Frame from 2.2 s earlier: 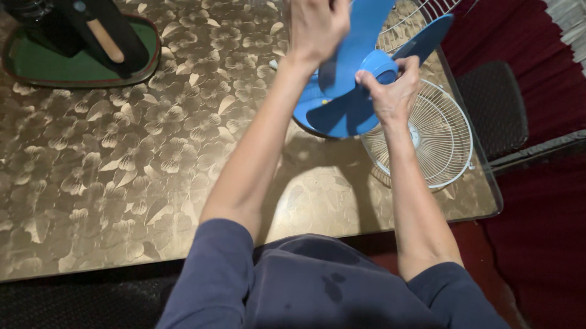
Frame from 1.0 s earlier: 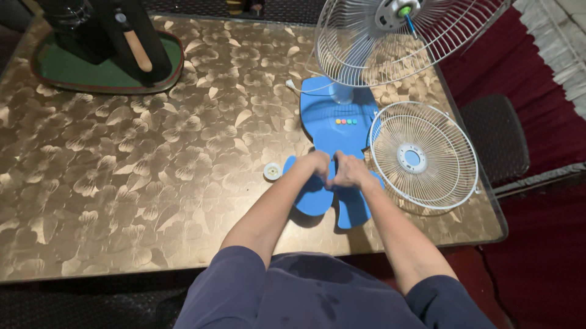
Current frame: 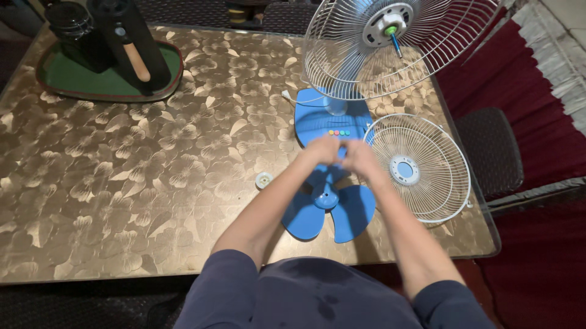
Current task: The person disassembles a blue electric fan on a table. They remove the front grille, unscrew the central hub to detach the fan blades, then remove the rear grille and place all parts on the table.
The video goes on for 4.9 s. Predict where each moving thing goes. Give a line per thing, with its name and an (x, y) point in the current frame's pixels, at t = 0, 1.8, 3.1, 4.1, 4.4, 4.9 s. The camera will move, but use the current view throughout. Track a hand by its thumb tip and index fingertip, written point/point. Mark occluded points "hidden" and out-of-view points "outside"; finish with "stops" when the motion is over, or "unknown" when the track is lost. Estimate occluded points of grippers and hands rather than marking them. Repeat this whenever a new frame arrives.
white plastic ring lock nut: (391, 25) (400, 16) stops
right hand: (333, 158)/(338, 146) (387, 13)/(408, 21) (397, 17)/(401, 14) (412, 11)/(409, 19) (392, 18)/(401, 14) (392, 17)/(402, 16)

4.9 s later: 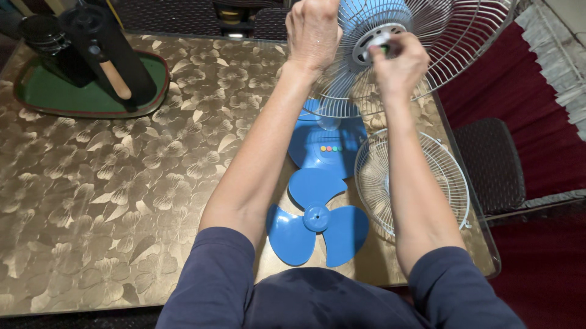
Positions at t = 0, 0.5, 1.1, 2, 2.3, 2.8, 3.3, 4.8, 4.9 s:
right hand: (376, 43)/(387, 41) (390, 39)/(388, 49) (390, 34)/(390, 44) (388, 44)/(394, 38) (411, 44)/(401, 51) (407, 39)/(406, 36) (380, 45)/(395, 42) (378, 45)/(397, 46) (375, 47)/(400, 43)

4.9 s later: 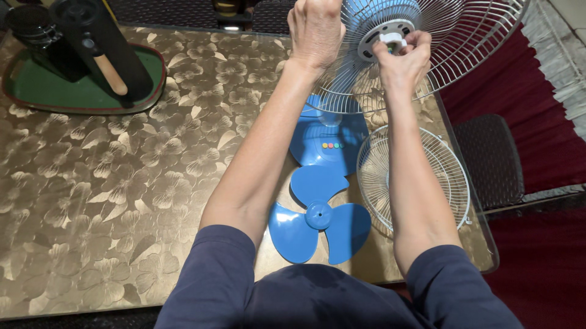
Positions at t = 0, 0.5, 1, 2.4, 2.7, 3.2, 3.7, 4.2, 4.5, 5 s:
white plastic ring lock nut: (392, 41) (386, 41) (389, 43) (393, 56) (399, 59) (391, 102) (305, 137) (259, 165) stops
left hand: (329, 12)/outside (330, 13)/(336, 1) (326, 11)/(335, 0) (330, 12)/(334, 5) (328, 20)/(328, 17) (312, 79)/(329, 60) (296, 136)/(298, 130) (248, 168)/(254, 161) (248, 172)/(254, 166) (250, 173)/(257, 168)
right hand: (379, 41)/(405, 37) (401, 35)/(411, 38) (388, 38)/(395, 43) (381, 53)/(404, 44) (386, 54)/(410, 50) (376, 99)/(395, 93) (294, 144)/(304, 138) (253, 176)/(257, 171) (258, 175)/(258, 172) (257, 182)/(255, 173)

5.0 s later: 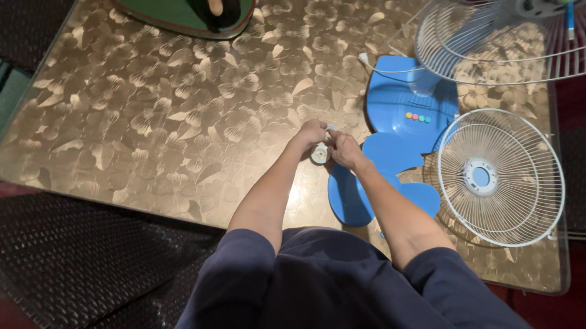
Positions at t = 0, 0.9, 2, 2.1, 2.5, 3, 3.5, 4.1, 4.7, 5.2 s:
white rear wire grille with open hub: (536, 9) (536, 9) (557, 6) (553, 6) (552, 17) (562, 46) outside (571, 176) (524, 179) (507, 172)
left hand: (322, 135)/(329, 132) (498, 52)/(516, 33) (432, 38)/(429, 28) (430, 35)/(430, 31) (431, 41)/(431, 34) (431, 62)/(434, 50) (453, 108)/(462, 97) (484, 165)/(481, 159) (459, 149)/(451, 143) (452, 145)/(444, 137)
right hand: (330, 145)/(330, 136) (567, 82)/(575, 68) outside outside outside outside outside outside outside outside

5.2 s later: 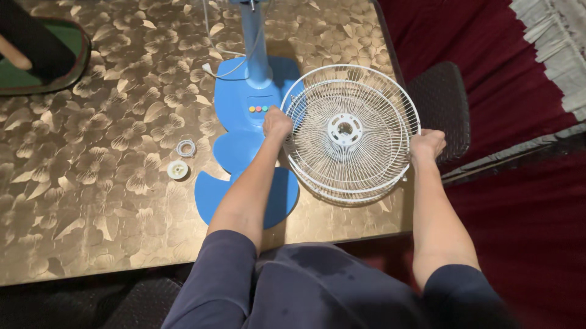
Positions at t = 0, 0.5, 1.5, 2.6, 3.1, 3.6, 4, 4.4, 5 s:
left hand: (283, 119)/(279, 114) (290, 120)/(282, 112) (325, 175)/(319, 164) (315, 180)/(314, 165) (305, 165)/(306, 144) (295, 152)/(284, 139) (296, 143)/(287, 136) (295, 134)/(286, 127) (289, 128)/(284, 117)
right hand: (417, 137)/(419, 132) (411, 143)/(411, 139) (331, 175)/(338, 167) (354, 173)/(355, 168) (385, 165)/(388, 156) (394, 170)/(403, 170) (400, 172)/(402, 167) (400, 167)/(405, 165) (410, 151)/(414, 146)

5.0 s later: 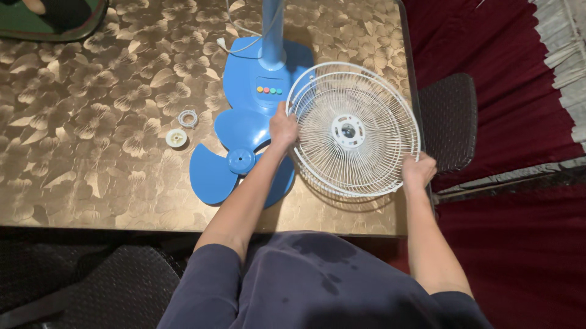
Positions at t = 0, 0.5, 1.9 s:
white rear wire grille with open hub: (347, 131) (345, 116) outside
left hand: (292, 115)/(289, 103) (278, 109)/(272, 91) outside
right hand: (408, 155)/(413, 151) (419, 129)/(412, 128) (379, 41)/(374, 35)

